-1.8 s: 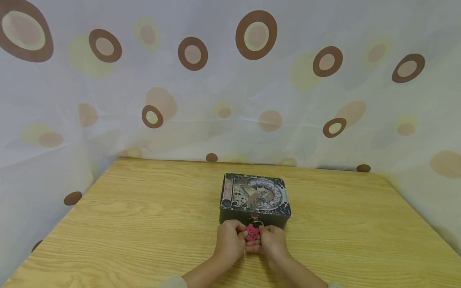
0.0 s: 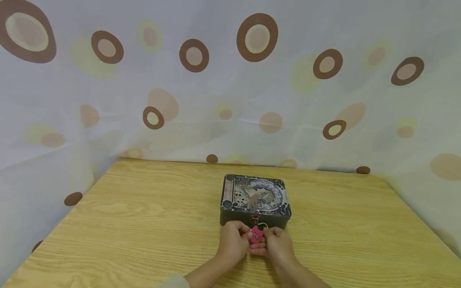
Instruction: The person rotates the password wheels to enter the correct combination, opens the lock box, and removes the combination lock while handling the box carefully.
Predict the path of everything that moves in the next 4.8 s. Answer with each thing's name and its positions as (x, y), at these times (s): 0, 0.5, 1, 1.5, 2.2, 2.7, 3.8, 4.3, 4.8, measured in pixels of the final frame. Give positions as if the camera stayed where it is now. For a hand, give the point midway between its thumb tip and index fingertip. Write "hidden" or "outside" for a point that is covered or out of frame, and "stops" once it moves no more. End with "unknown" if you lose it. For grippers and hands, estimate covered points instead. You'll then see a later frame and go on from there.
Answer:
pink combination padlock: (257, 234) (263, 238) (266, 242) (276, 245) (294, 242) (303, 238) (308, 226) stops
left hand: (256, 230) (262, 234) (265, 238) (274, 242) (292, 240) (301, 236) (311, 232) (308, 234) (307, 235)
right hand: (267, 227) (273, 229) (274, 234) (282, 238) (302, 235) (311, 232) (316, 220) (315, 221) (312, 220)

